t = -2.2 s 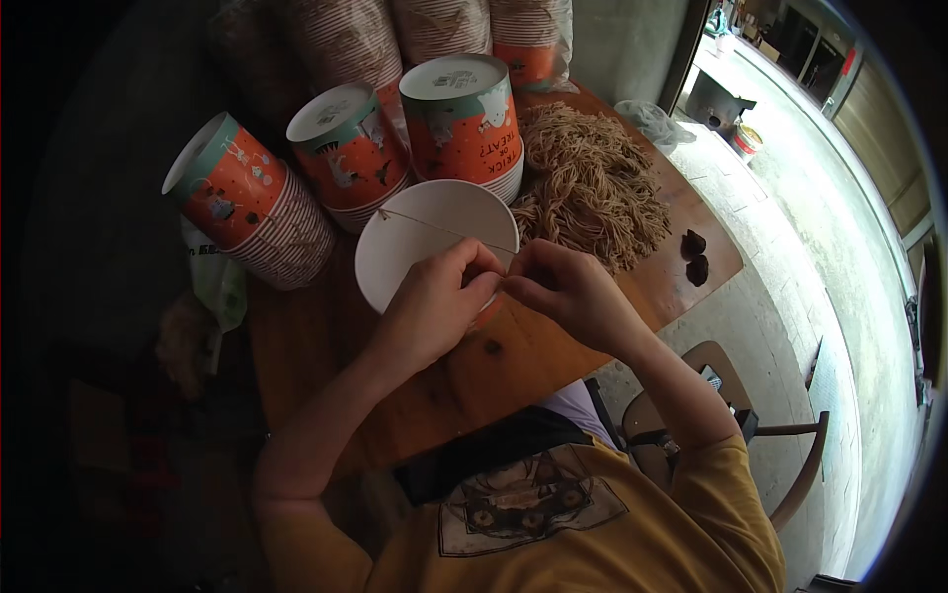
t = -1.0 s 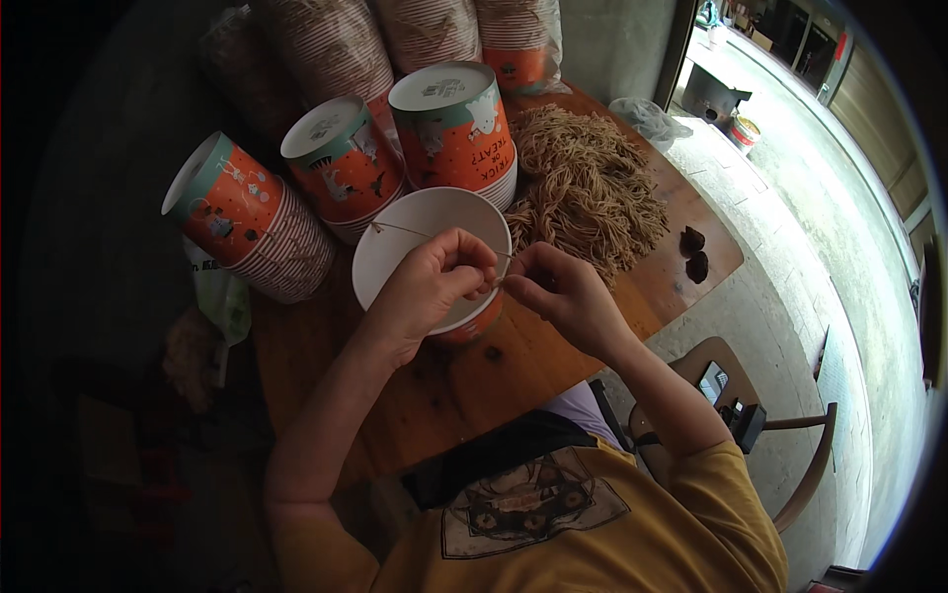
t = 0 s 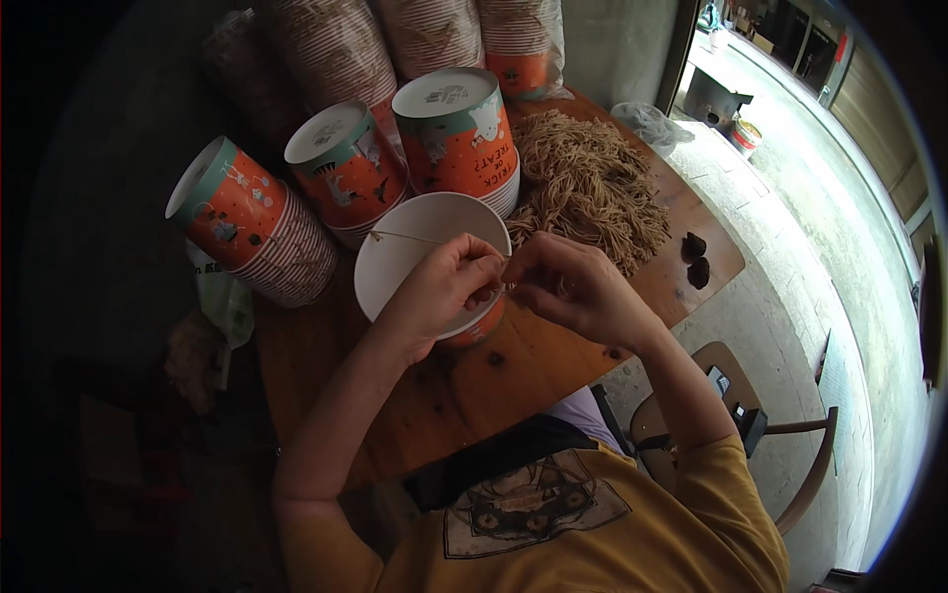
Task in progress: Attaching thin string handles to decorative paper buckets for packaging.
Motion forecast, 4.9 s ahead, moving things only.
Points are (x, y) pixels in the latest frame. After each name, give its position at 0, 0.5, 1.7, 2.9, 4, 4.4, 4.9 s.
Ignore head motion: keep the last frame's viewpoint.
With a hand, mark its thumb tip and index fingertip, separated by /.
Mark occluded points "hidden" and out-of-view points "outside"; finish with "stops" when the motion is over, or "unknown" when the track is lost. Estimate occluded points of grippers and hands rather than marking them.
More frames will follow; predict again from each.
thin twine string: (441, 245) (458, 243) (491, 259) (485, 275) (496, 275) (500, 286) (499, 290)
left hand: (494, 259)/(500, 261) (512, 268)/(517, 271) (507, 271)/(512, 266) (505, 273)/(509, 272) (508, 284)/(491, 263) (514, 287)/(500, 266) (513, 297)/(500, 276)
right hand: (525, 293)/(518, 277) (506, 253)/(506, 240) (534, 292)/(530, 282) (532, 318)/(517, 293) (529, 293)/(523, 273) (540, 293)/(547, 280) (537, 291)/(541, 287)

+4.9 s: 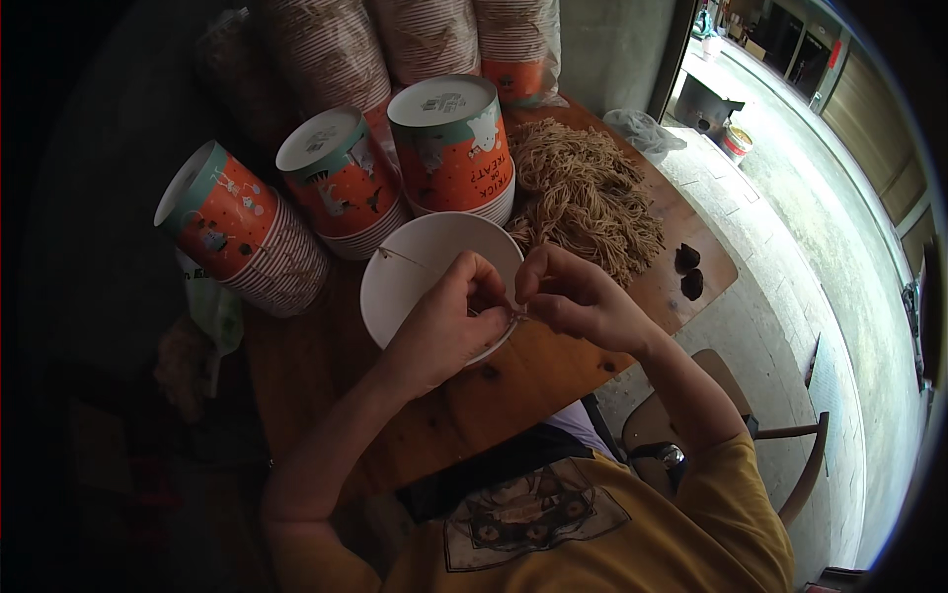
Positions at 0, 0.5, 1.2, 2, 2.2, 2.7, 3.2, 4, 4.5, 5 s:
thin twine string: (496, 305) (476, 293) (465, 291) (446, 274) stops
left hand: (510, 312)/(496, 290) (507, 301)/(495, 284) (499, 314)/(504, 301) (496, 308)/(494, 298) (495, 311)/(495, 304) (486, 306)/(490, 297) (492, 311)/(492, 304) (491, 308)/(490, 303) (492, 302)/(492, 298) (497, 298)/(496, 285)
right hand: (535, 307)/(539, 302) (520, 311)/(526, 297) (519, 316)/(525, 306) (516, 321)/(521, 310) (515, 321)/(520, 308) (512, 320)/(518, 310) (510, 319)/(516, 309) (509, 317)/(518, 307) stops

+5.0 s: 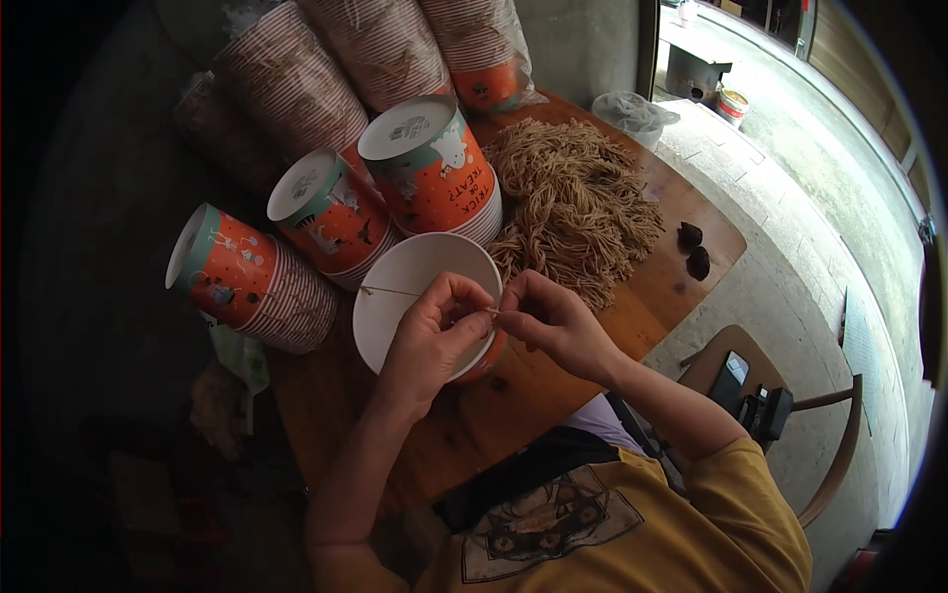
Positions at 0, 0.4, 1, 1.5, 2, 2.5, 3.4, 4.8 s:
right hand: (500, 323)/(507, 314) (502, 319)/(506, 313) (506, 314)/(510, 309) (511, 313)/(516, 301) (516, 303)/(513, 307) (524, 295)/(521, 304) (519, 308)/(517, 307) (511, 324)/(509, 307)

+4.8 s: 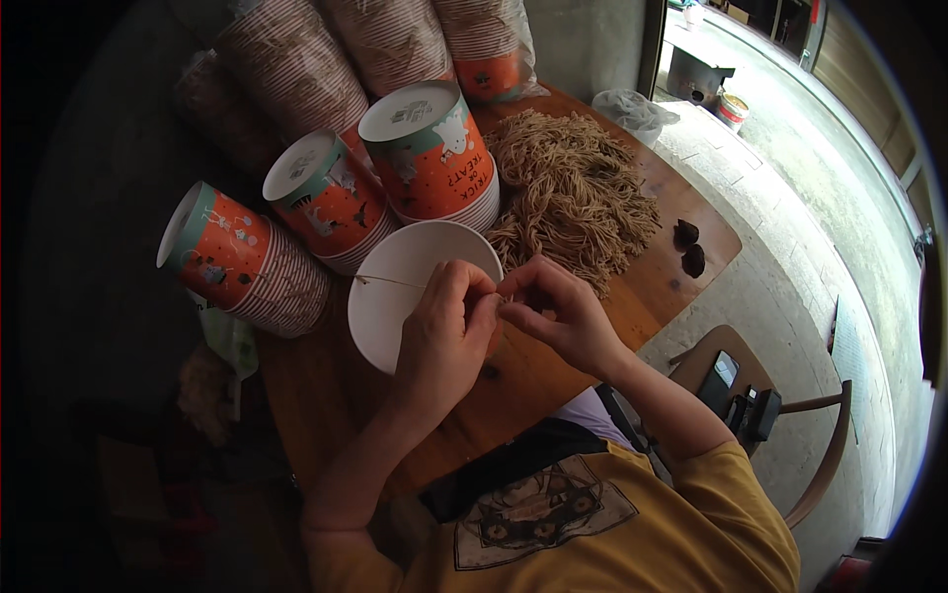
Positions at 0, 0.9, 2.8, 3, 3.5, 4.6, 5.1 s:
orange printed paper bucket: (427, 298) (425, 287) (168, 227) (194, 233) (218, 239) (212, 245) (212, 245)
thin twine string: (427, 288) (480, 292) (303, 315) (303, 315) (303, 315) hidden hidden
orange printed paper bucket: (324, 193) (324, 193) (324, 193) (324, 193) (328, 195) (310, 213) (365, 323)
left hand: (493, 299)/(481, 291) (469, 299)/(459, 290) (179, 267)/(110, 262) (186, 245)/(132, 244) (222, 256)/(160, 253) (316, 395)/(269, 313) (386, 355)/(376, 348)
right hand: (507, 311)/(506, 294) (521, 328)/(517, 305) (140, 166)/(167, 160) (257, 195)/(272, 136) (281, 190)/(295, 165) (424, 125)/(396, 120) (565, 270)/(560, 259)

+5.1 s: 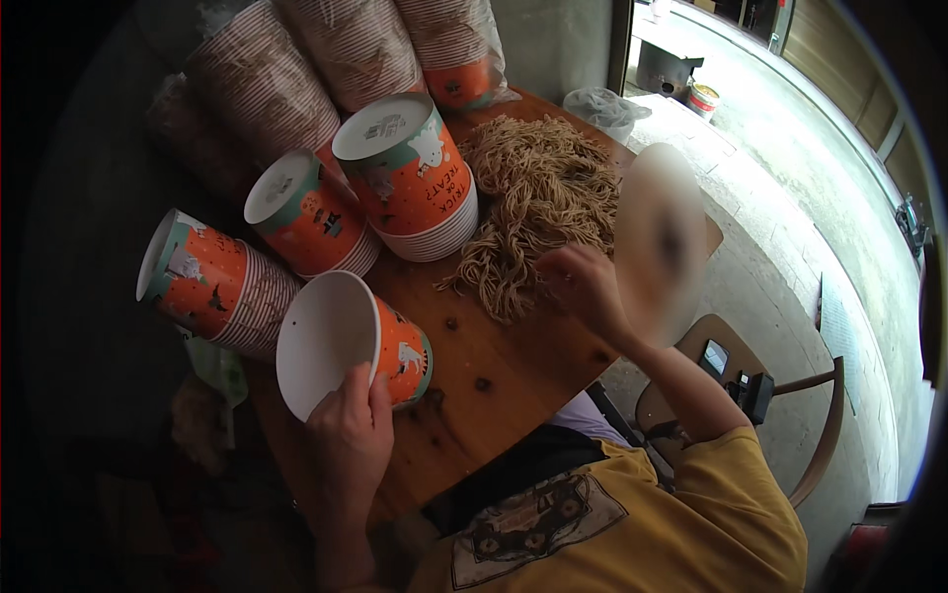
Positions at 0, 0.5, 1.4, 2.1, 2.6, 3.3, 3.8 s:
thin twine string: hidden (595, 222) hidden (466, 369) (456, 391) (472, 420) (455, 412)
left hand: (377, 378)/(366, 372) (410, 374)/(400, 369) (392, 467)/(401, 437) (455, 386)/(463, 383) (436, 394)/(446, 401) (468, 420)/(479, 433) (422, 435)/(412, 413)
right hand: (549, 277)/(543, 266) (589, 221)/(593, 214) (449, 434)/(421, 434) (466, 331)/(450, 336) (472, 380)/(465, 377) (480, 417)/(476, 406) (468, 413)/(469, 408)

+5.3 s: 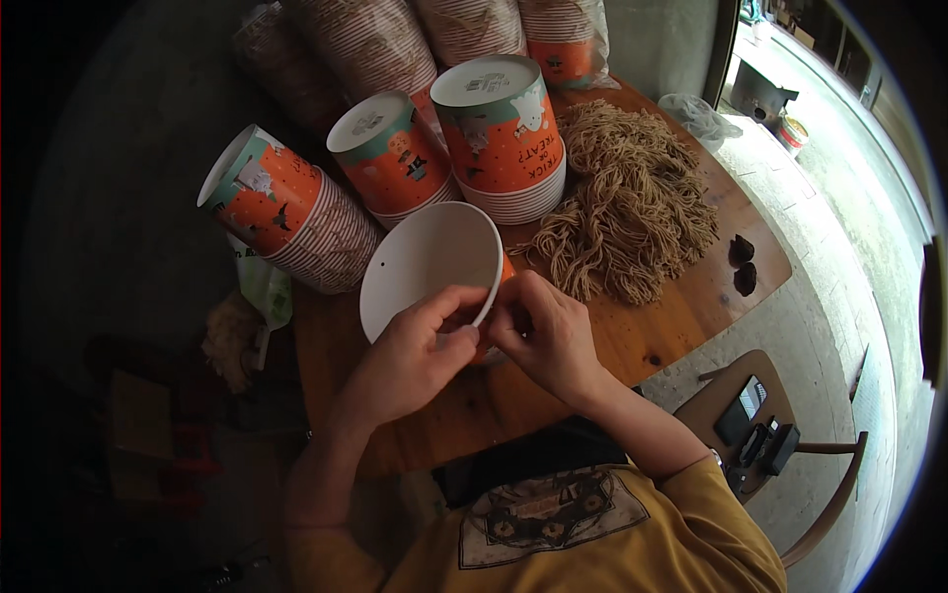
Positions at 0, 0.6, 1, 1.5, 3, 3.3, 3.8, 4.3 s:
orange printed paper bucket: (434, 276) (448, 287) (460, 283) (462, 284) (469, 284) stops
thin twine string: (487, 326) (519, 309) (598, 326) (594, 301) (548, 286) (550, 289) (537, 305) (542, 314)
left hand: (475, 321)/(489, 294) (484, 280)/(483, 275) (515, 260)/(522, 257) (527, 272)/(539, 285) (536, 292)/(541, 286) (538, 299)/(540, 289) (529, 318)/(534, 294) (532, 323)/(541, 308)
right hand: (498, 310)/(509, 303) (552, 322)/(557, 308) (519, 288)/(510, 277) (522, 250)/(522, 239) (564, 290)/(566, 272) (556, 300)/(563, 285) (559, 305)/(559, 292) (553, 306)/(553, 291)

